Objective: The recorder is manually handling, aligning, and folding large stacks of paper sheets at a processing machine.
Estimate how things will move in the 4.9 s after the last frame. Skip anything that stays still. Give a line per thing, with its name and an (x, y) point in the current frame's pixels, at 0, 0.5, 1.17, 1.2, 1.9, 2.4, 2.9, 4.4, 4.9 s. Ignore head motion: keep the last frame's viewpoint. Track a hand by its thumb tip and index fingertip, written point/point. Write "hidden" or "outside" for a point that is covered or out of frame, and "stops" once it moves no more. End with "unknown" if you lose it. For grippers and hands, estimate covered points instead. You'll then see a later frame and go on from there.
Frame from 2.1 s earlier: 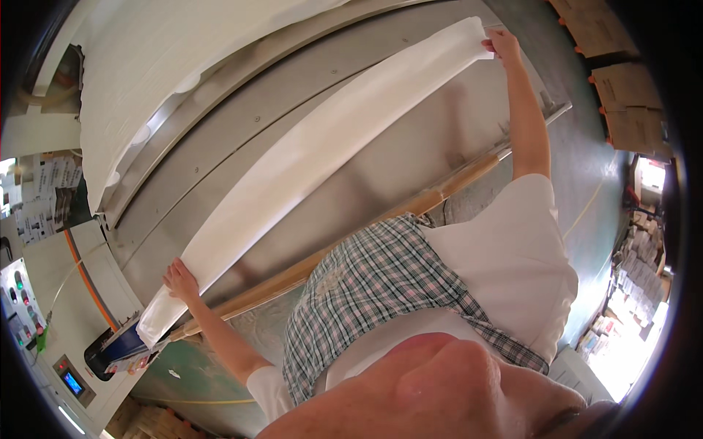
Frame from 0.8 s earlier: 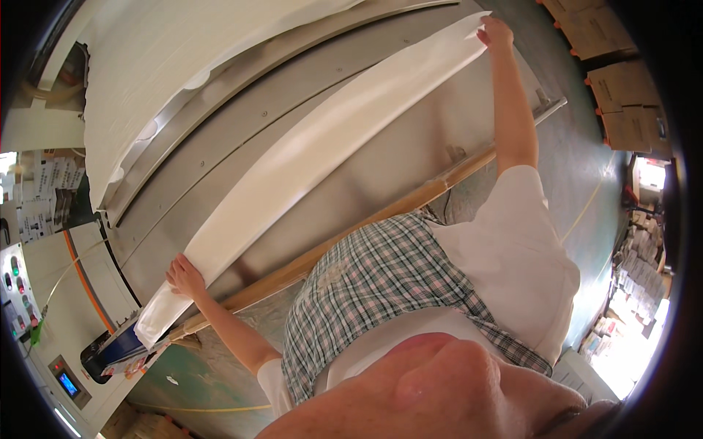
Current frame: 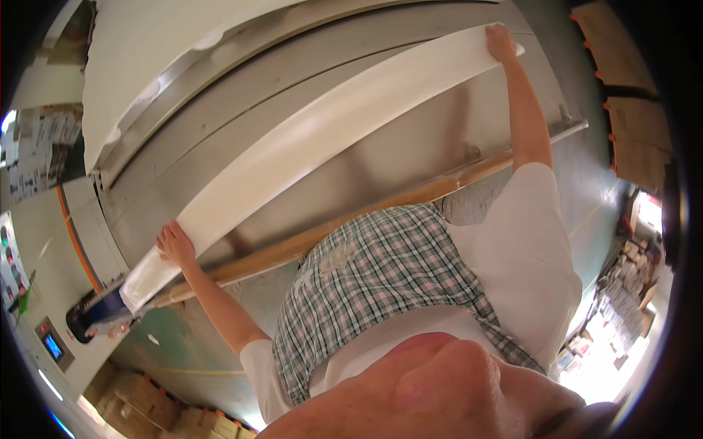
long white paper stack: (313, 132) (269, 182) (249, 210) (243, 216) (156, 281) (113, 307) (113, 307) (113, 307) hidden
left hand: (173, 222)/(169, 224) (174, 231)/(170, 232) (188, 270)/(178, 265) (188, 270)/(179, 266) (208, 276)/(201, 269) (124, 212)/(122, 208) (87, 159)/(89, 156) (138, 142)/(124, 122) (133, 153)/(118, 125)
right hand: (489, 26)/(492, 27) (489, 31)/(482, 37) (391, 141)/(379, 122) (376, 148)/(366, 129) (202, 238)/(204, 229) (214, 147)/(217, 142) (215, 154)/(218, 153) (159, 138)/(157, 132) (187, 56)/(202, 34)

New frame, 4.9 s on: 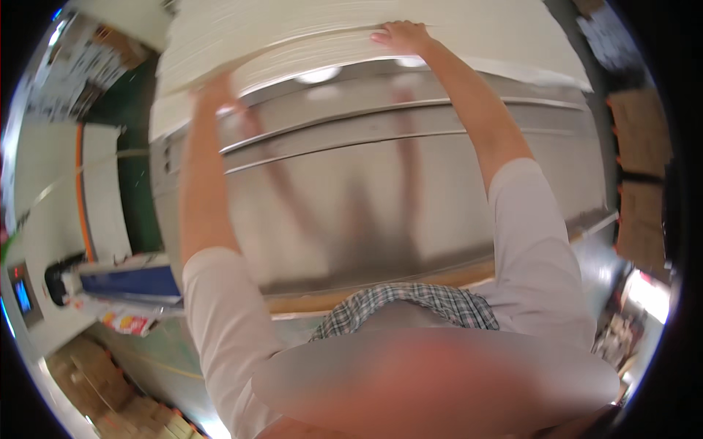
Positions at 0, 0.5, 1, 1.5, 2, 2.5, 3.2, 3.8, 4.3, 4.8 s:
long white paper stack: (319, 55) (420, 46) (434, 60) (454, 86) (463, 215) (447, 227) (428, 192) (412, 210) (354, 211) (332, 213)
left hand: (238, 111)/(227, 69) (192, 143)/(185, 105) (182, 143)/(173, 117) (168, 131)/(154, 107) (216, 256)/(206, 234) (217, 278)/(211, 248) (252, 213)/(253, 199) (370, 242)/(370, 226) (316, 249)/(302, 233) (205, 260)/(206, 249)
right hand: (371, 42)/(383, 30) (540, 78)/(520, 45) (567, 81)/(563, 61) (585, 103)/(587, 86) (590, 181)/(594, 166) (586, 195)/(582, 177) (580, 144)/(574, 134) (394, 191)/(383, 182) (266, 204)/(277, 192) (245, 203)/(255, 196)

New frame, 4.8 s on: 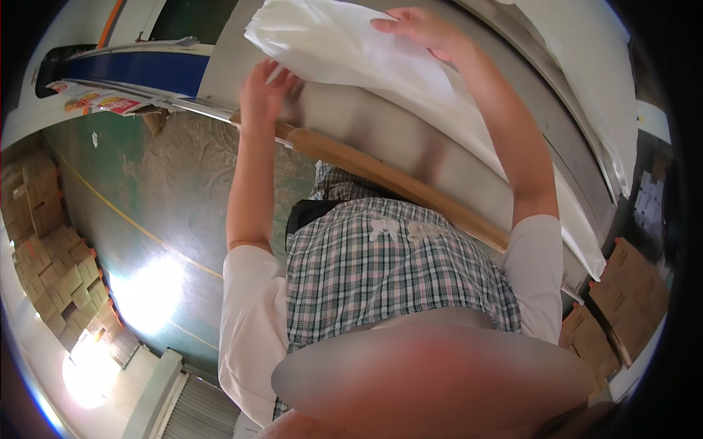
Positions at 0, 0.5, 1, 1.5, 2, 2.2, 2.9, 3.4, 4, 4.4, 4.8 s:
long white paper stack: (445, 99) (425, 85) (400, 67) (409, 77) (422, 86) (427, 91) (440, 144) (496, 173) (522, 182) (459, 136) (513, 176)
left hand: (268, 60)/(272, 54) (251, 52)/(261, 42) (259, 11)/(253, 1) outside (258, 7)/(256, 3) (261, 0)/outside (215, 43)/(211, 44) (339, 66)/(321, 59) (358, 74)/(336, 67) (359, 71)/(336, 65) (345, 72)/(325, 68)
right hand: (376, 31)/(381, 36) (357, 19)/(349, 4) outside (431, 71)/(421, 52) (544, 174)/(545, 169) (552, 181)/(555, 177) (509, 189)/(515, 177) (576, 231)/(579, 221) (585, 244)/(597, 236) (595, 260)/(595, 262) (585, 224)/(588, 222)

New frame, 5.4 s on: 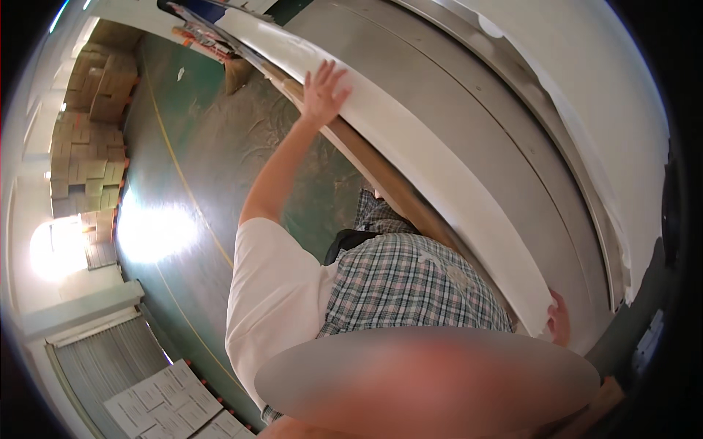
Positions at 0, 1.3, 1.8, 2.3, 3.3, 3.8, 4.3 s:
long white paper stack: (423, 159) outside stops
long white paper stack: hidden hidden hidden hidden (491, 17) (483, 25) (515, 43)
left hand: (350, 86)/(345, 69) (340, 124)/(345, 114) outside outside outside outside (435, 12)/outside
right hand: (552, 306)/(552, 291) (445, 105)/(453, 100) (491, 143)/(503, 135) (489, 149)/(502, 140) (487, 148)/(500, 138) (487, 144)/(499, 134) (497, 123)/(502, 116)

